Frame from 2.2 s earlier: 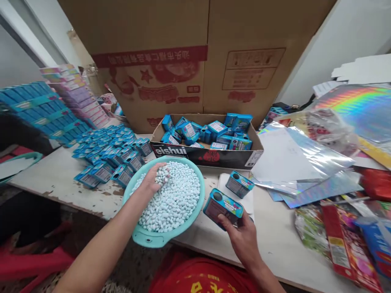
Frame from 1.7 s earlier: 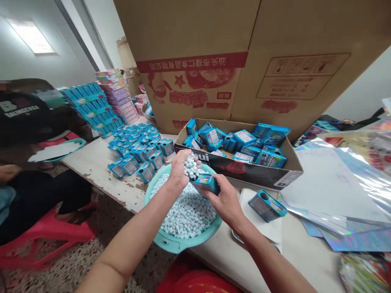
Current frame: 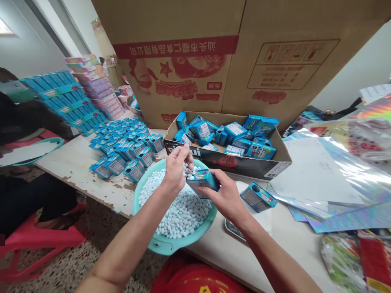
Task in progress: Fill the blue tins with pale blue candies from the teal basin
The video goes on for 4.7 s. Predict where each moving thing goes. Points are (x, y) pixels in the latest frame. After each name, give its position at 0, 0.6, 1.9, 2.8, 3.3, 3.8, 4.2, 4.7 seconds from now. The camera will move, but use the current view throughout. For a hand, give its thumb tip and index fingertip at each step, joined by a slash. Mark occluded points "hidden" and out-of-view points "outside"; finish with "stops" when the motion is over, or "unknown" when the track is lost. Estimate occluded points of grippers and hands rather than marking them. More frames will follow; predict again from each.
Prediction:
blue candy tin: (202, 182) (206, 185) (233, 249) stops
blue candy tin: (258, 197) (258, 197) (258, 197) (205, 187) (207, 187) (259, 195) (262, 202) (262, 202)
left hand: (193, 144)/(189, 156) (198, 146)/(193, 159) (194, 181)/(188, 183) (195, 143)/(190, 159) (203, 144)/(192, 157) (186, 178)/(185, 177) (200, 185)/(198, 182) (209, 198)/(207, 196)
right hand: (197, 186)/(200, 176) (200, 191)/(203, 181) (237, 264)/(247, 241) (204, 193)/(205, 184) (206, 193)/(208, 182) (257, 200)/(262, 194) (274, 214)/(284, 204) (286, 256)/(290, 250)

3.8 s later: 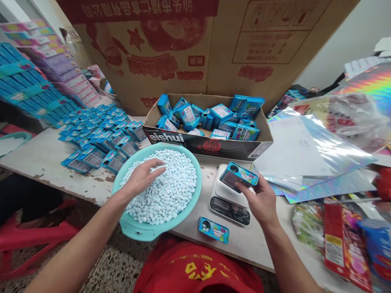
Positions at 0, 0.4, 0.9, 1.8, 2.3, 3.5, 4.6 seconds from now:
left hand: (166, 167)/(166, 165) (180, 172)/(179, 170) (189, 185)/(188, 182) (182, 182)/(182, 176) (160, 159)/(159, 159) (238, 130)/(230, 150) (205, 155)/(199, 164)
right hand: (237, 182)/(242, 176) (252, 193)/(263, 183) (261, 228)/(265, 222) (242, 237)/(239, 226) (254, 216)/(253, 209) (237, 181)/(241, 173) (271, 220)/(273, 214)

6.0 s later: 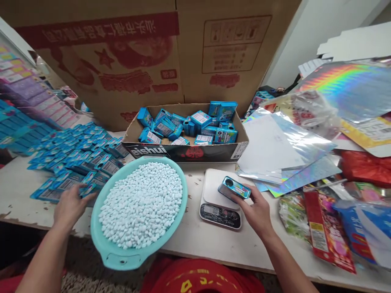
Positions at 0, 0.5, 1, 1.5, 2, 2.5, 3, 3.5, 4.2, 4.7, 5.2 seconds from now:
blue candy tin: (235, 190) (231, 186) (231, 186) (182, 184) (165, 183) (168, 183) (226, 188) (225, 187) (225, 186) (224, 185) (191, 175)
blue candy tin: (201, 120) (201, 120) (201, 120) (201, 120) (201, 120) (201, 120) (201, 120) (203, 118) (264, 201) (216, 238) (207, 246)
left hand: (93, 188)/(85, 187) (102, 176)/(101, 174) (167, 182)/(161, 188) (127, 153)/(132, 168) (137, 149)/(146, 165) (133, 147)/(138, 164) (155, 140)/(157, 141) (209, 126)/(198, 110) (248, 215)/(280, 192) (223, 190)/(225, 181) (155, 167)/(170, 166)
right hand: (233, 192)/(238, 185) (266, 201)/(265, 192) (248, 195)/(251, 187) (181, 192)/(185, 180) (160, 191)/(165, 182) (166, 193)/(170, 180) (225, 190)/(230, 183) (259, 200)/(269, 191) (277, 193)/(268, 178) (216, 247)/(219, 224) (187, 187)/(188, 172)

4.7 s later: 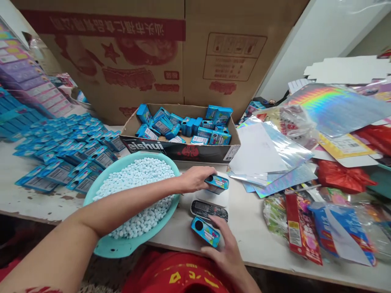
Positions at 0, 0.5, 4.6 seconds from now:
blue candy tin: (216, 183) (187, 171) (102, 152)
left hand: (215, 187)/(218, 179) (153, 160)/(167, 161) (113, 152)/(106, 143)
right hand: (204, 240)/(209, 219) (183, 180)/(184, 167) (236, 206)/(237, 202)

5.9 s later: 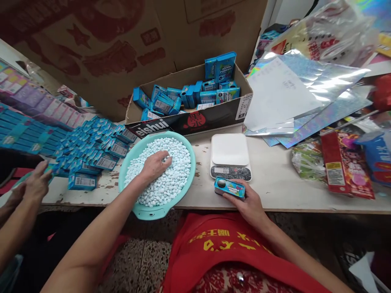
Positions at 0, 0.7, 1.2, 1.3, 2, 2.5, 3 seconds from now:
blue candy tin: (230, 189) (163, 148) (155, 150) (156, 149) (157, 149) (158, 147) (163, 144)
handful of pale blue candies: hidden (131, 144) (137, 148) (139, 148) (138, 147) (139, 143) hidden
left hand: (170, 158)/(168, 161) (119, 130)/(127, 134) (121, 124)/(130, 136) (124, 124)/(131, 135) (127, 117)/(133, 131) (136, 118)/(137, 129) (143, 112)/(144, 124)
right hand: (224, 192)/(229, 182) (158, 159)/(157, 145) (151, 158)/(152, 146) (151, 157)/(152, 145) (149, 156)/(151, 144) (152, 155)/(153, 144) (154, 149)/(157, 138)

